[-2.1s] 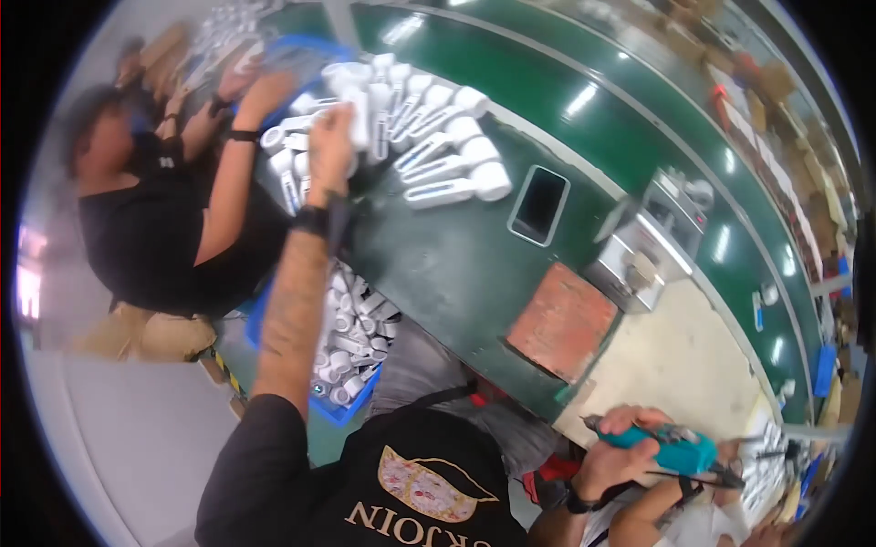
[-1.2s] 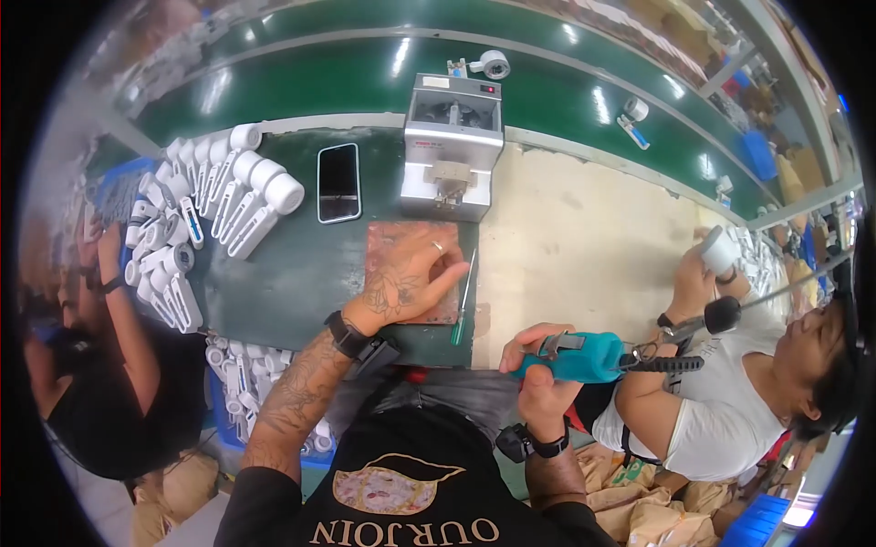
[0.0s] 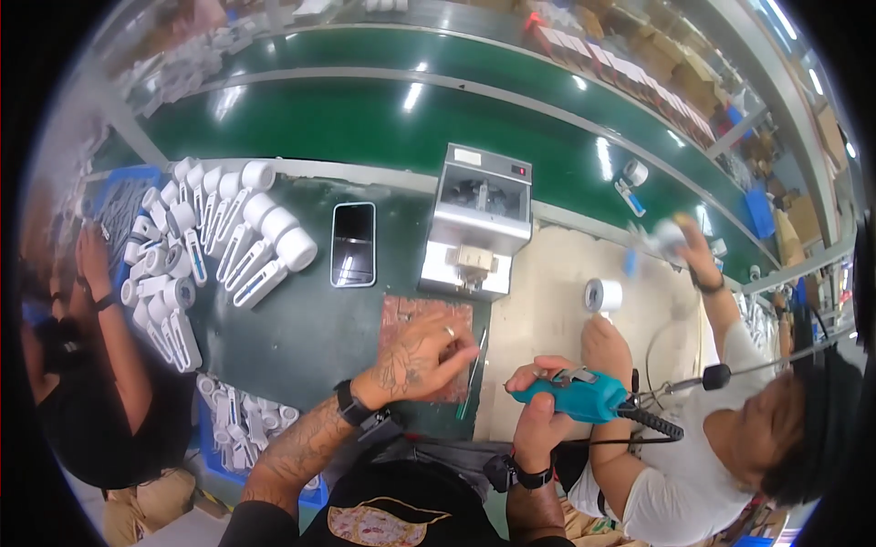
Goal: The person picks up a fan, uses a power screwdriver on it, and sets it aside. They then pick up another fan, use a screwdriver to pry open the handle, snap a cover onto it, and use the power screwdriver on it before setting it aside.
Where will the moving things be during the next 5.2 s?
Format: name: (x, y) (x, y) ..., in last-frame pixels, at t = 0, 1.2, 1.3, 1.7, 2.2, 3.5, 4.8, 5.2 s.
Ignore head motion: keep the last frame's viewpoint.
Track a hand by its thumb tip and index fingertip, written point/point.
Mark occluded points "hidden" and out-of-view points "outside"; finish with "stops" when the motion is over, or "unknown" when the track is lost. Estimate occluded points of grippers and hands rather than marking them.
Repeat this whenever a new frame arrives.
teal power screwdriver: (578, 397) (637, 449) (627, 440) (575, 410) (528, 318) stops
white handheld fan: (602, 304) (606, 335) (585, 353) (468, 370) (409, 379) (393, 391) stops
white fan handle cover: hidden hidden hidden (450, 365) (436, 401) (481, 423) (453, 414) (469, 408)
left hand: (473, 352)/(465, 346) (587, 338)/(575, 322) (558, 349)/(551, 333) (460, 368)/(460, 350) (435, 386)/(442, 370) (414, 378)/(452, 370) stops
right hand: (540, 399)/(542, 359) (589, 456)/(588, 408) (583, 442)/(581, 398) (555, 410)/(557, 362) (502, 427)/(531, 408) (460, 419)/(469, 380) (443, 420)/(456, 386) (454, 416)/(469, 381)

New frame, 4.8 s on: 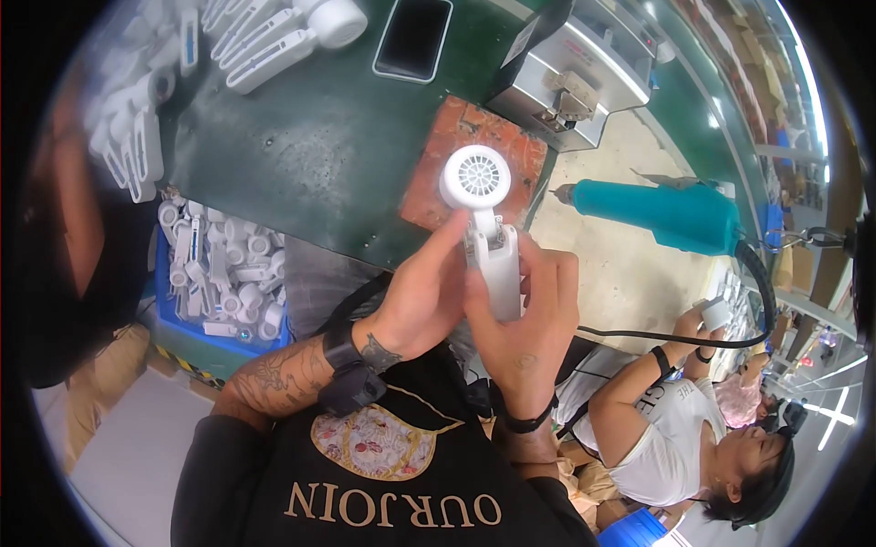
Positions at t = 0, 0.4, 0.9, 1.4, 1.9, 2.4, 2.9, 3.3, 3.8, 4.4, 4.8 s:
white handheld fan: (489, 230) (480, 228) (479, 233) (481, 236) (473, 230) (472, 227) (476, 237) (476, 246) (468, 230) stops
white fan handle cover: (501, 273) (524, 270) (522, 269) (524, 271) (508, 293) (511, 308) (517, 294) (520, 277) (525, 282) (488, 269) (482, 269)
left hand: (456, 208)/(513, 219) (460, 215)/(507, 220) (475, 236)/(504, 223) (477, 238)/(508, 227) (465, 232)/(499, 223) (460, 229)/(498, 214) (465, 239)/(499, 224) (473, 258)/(500, 230) (460, 228)/(498, 221) (442, 221)/(494, 221) (462, 232)/(498, 221)
right hand: (483, 279)/(517, 238) (500, 276)/(535, 237) (502, 269)/(527, 231) (502, 270)/(531, 241) (496, 281)/(515, 255) (494, 285)/(523, 270) (495, 278)/(529, 255) (492, 277)/(534, 246) (497, 301)/(541, 253) (470, 276)/(506, 234) (464, 278)/(506, 231)

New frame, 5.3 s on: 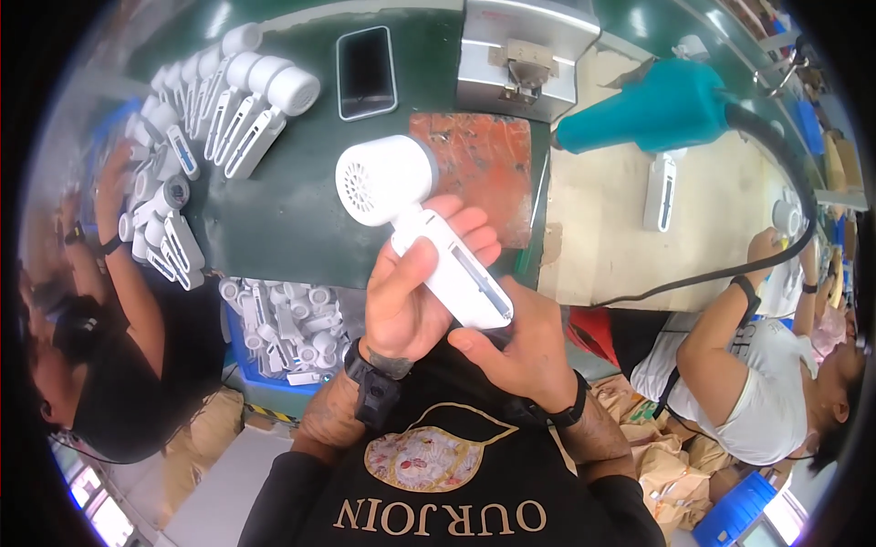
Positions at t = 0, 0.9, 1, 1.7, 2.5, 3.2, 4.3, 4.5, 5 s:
teal power screwdriver: (646, 112) (657, 139) (665, 152) (712, 209) (670, 150) (672, 46) (640, 87) (636, 79) (634, 14)
white handheld fan: (422, 232) (478, 177) (478, 180) (532, 176) (527, 188) (528, 170) stops
white fan handle cover: (449, 278) (459, 195) (461, 196) (513, 182) (509, 192) (500, 173) stops
left hand: (419, 243)/(450, 197) (469, 206)/(467, 167) (472, 208)/(472, 168) (510, 198)/(515, 156) (510, 205)/(511, 152) (515, 184)/(513, 145) (514, 188)/(514, 131) (514, 186)/(514, 129) (505, 176)/(505, 147)
right hand: (451, 330)/(483, 301) (614, 117)/(637, 87) (622, 130)/(643, 98) (726, 210)/(650, 139) (621, 129)/(570, 88) outside/(590, 10) (575, 55)/(555, 77) (572, 54)/(556, 86) outside

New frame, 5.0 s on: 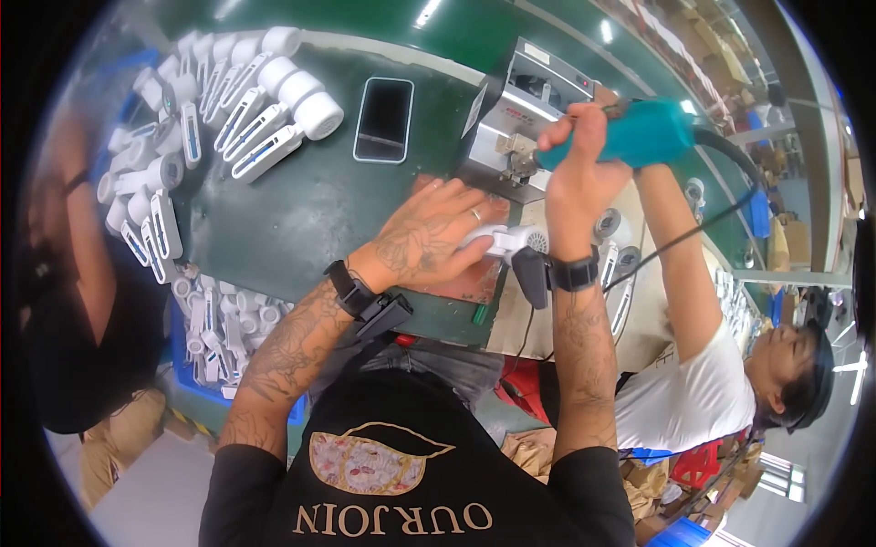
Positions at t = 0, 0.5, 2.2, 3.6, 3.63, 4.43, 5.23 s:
teal power screwdriver: (624, 138) (633, 220) (615, 364) (626, 265) stops
white handheld fan: (500, 241) (506, 240) hidden (192, 129) stops
white handheld fan: (608, 249) (608, 249) (608, 249) (513, 266) stops
left hand: (486, 244)/(490, 220) (484, 239)/(501, 211) (204, 90)/(210, 70) (488, 271)/(494, 237) (490, 271)/(495, 238) (491, 273)/(498, 229) (490, 273)/(499, 222)
right hand: (594, 112)/(570, 117) (606, 193)/(573, 187) (593, 377)/(573, 329) (618, 265)/(575, 212) (620, 266)/(576, 213) (606, 257)/(570, 211) (610, 262)/(572, 211)

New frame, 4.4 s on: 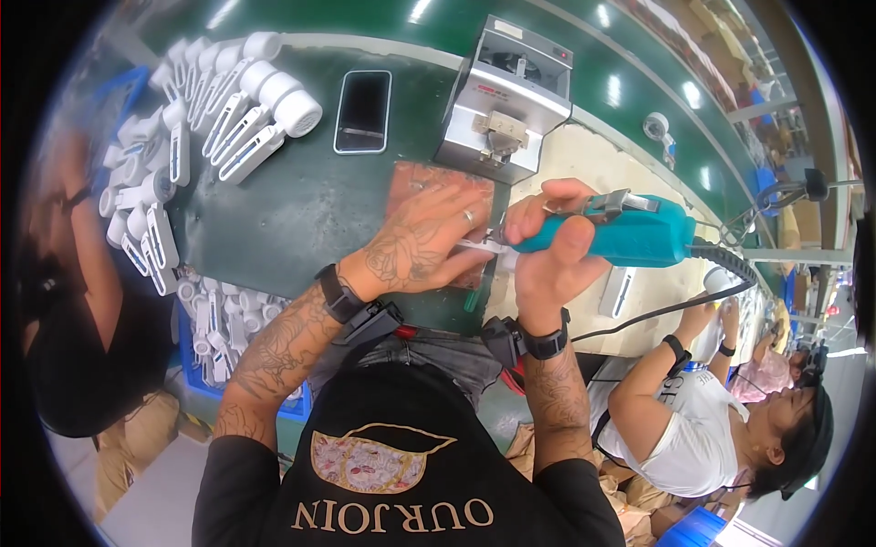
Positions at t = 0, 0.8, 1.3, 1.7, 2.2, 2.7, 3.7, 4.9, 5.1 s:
teal power screwdriver: (609, 231) (610, 235) (608, 231) (607, 238) (626, 134) (590, 115) (583, 148) (592, 202) (590, 202)
white handheld fan: (493, 248) (492, 248) (492, 248) (490, 245) (487, 224) (475, 222) (474, 221) (475, 228) (480, 221)
left hand: (477, 258)/(482, 212) (477, 258)/(483, 205) (477, 258)/(476, 216) (479, 257)/(482, 220) (479, 234)/(485, 202) (475, 238)/(483, 200) (478, 239)/(485, 194) (470, 233)/(483, 199) (474, 227)/(488, 200)
right hand: (582, 229)/(548, 186) (587, 234)/(550, 185) (572, 230)/(544, 182) (571, 241)/(543, 187) (604, 108)/(565, 97) (555, 94)/(530, 105) (546, 134)/(524, 147) (559, 196)/(535, 196) (554, 196)/(534, 195)

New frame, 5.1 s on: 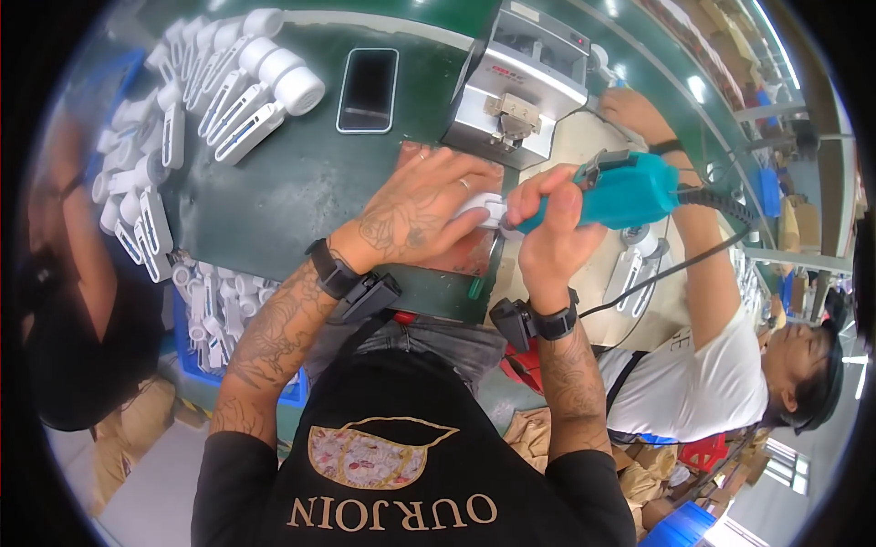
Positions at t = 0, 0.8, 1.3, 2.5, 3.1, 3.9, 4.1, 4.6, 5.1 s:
teal power screwdriver: (602, 194) (617, 343) (617, 391) (601, 81) (616, 155) (622, 120) (602, 95) (625, 189) (605, 188)
white handheld fan: (628, 264) (628, 264) (632, 256) (496, 206) stops
left hand: (478, 215)/(493, 187) (159, 114)/(153, 97) (631, 273)/(614, 245) (482, 223)/(484, 184) (483, 221)/(492, 183) (483, 219)/(488, 180) (479, 219)/(485, 182) (479, 215)/(486, 179) (483, 216)/(492, 181)
right hand: (568, 186)/(544, 184) (597, 363)/(573, 303) (586, 410)/(572, 347) (567, 60)/(545, 67) (582, 133)/(554, 130) (585, 92)/(560, 98) (574, 70)/(551, 77) (596, 168)/(560, 155) (573, 181)/(549, 179)

